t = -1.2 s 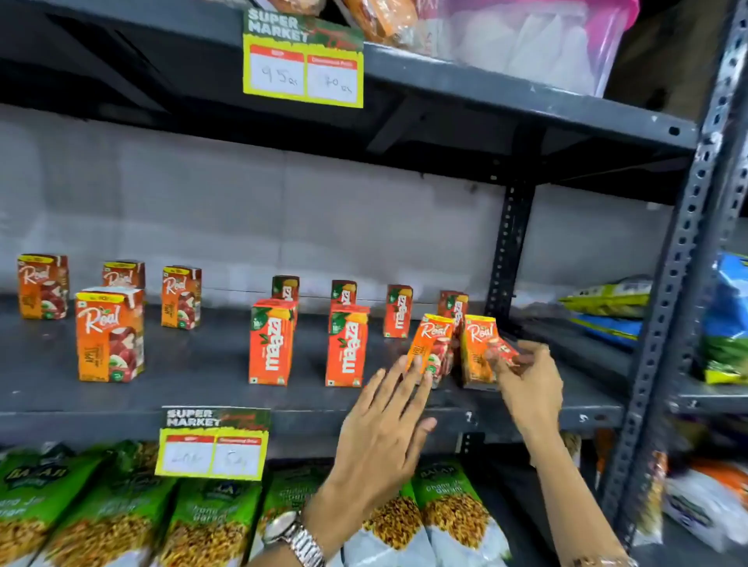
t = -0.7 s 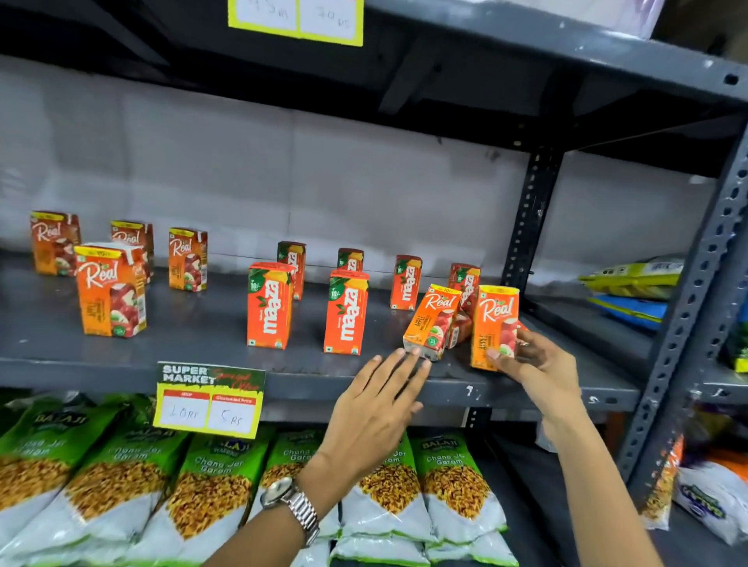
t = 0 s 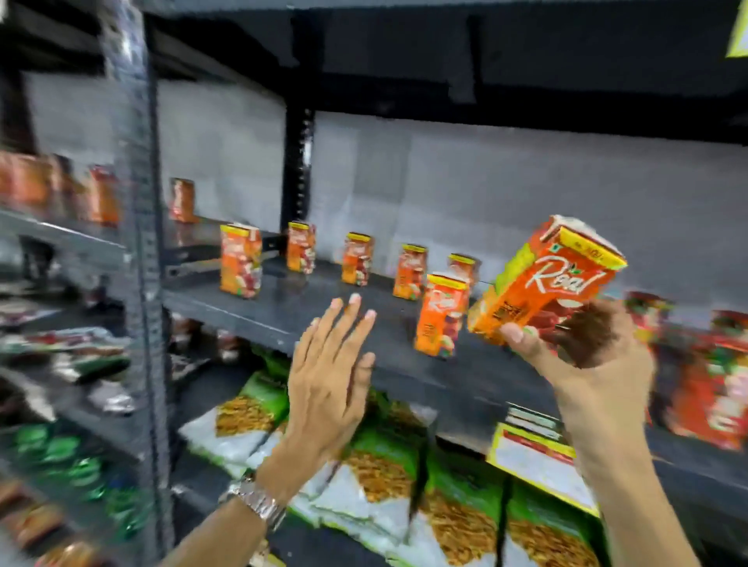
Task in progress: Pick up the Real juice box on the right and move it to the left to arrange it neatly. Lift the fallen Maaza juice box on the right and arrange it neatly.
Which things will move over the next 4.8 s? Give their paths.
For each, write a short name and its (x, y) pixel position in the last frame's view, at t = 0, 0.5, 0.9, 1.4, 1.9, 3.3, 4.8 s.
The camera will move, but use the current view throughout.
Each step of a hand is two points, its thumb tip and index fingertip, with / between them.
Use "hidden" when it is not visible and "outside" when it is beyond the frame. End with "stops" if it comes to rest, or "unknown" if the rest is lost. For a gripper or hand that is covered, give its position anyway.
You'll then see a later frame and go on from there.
orange Real juice box: (547, 284) (303, 277) (301, 278) (301, 278) (301, 278) (301, 278) hidden
orange Real juice box: outside outside outside outside outside (359, 279) hidden
left hand: (367, 345)/(369, 305) (261, 324)/(253, 294) (259, 321)/(252, 289) (511, 375)/(522, 334) outside (308, 341)/(315, 320) outside
right hand: (501, 331)/(550, 296) (292, 297)/(324, 279) (304, 295)/(341, 269) (667, 327)/(699, 310) outside (344, 303)/(376, 272) outside

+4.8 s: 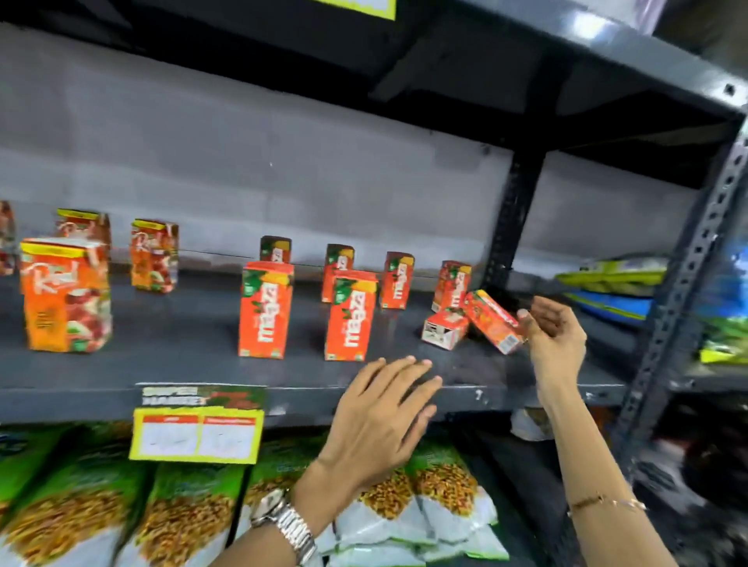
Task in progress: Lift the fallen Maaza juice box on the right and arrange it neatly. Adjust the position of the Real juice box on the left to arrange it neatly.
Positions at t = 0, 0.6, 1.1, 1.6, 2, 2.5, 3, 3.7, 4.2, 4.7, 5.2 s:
red-orange Maaza juice box: (493, 321) (518, 319) (439, 324) (441, 325) (441, 325) (441, 325) (441, 325) (431, 321) (433, 321) (456, 322) hidden
red-orange Maaza juice box: (445, 329) (445, 329) (445, 329) (445, 329) (454, 329) (491, 319) (480, 323) (488, 327) (491, 328) (508, 330) hidden
left hand: (430, 402)/(436, 377) (426, 403)/(433, 374) (423, 402)/(427, 377) (425, 401)/(429, 376) (427, 398)/(430, 377) (424, 401)/(430, 377) (448, 356)/(420, 305) (446, 351)/(413, 311) (444, 351)/(411, 311) (371, 391)/(363, 336) outside
right hand: (519, 310)/(529, 299) (516, 332)/(513, 312) (429, 338)/(447, 307) (464, 309)/(474, 312) (461, 322)/(474, 315) (501, 313)/(503, 276) (487, 366)/(502, 304) (490, 359)/(494, 326) (490, 362)/(496, 324) (572, 354)/(581, 328) outside

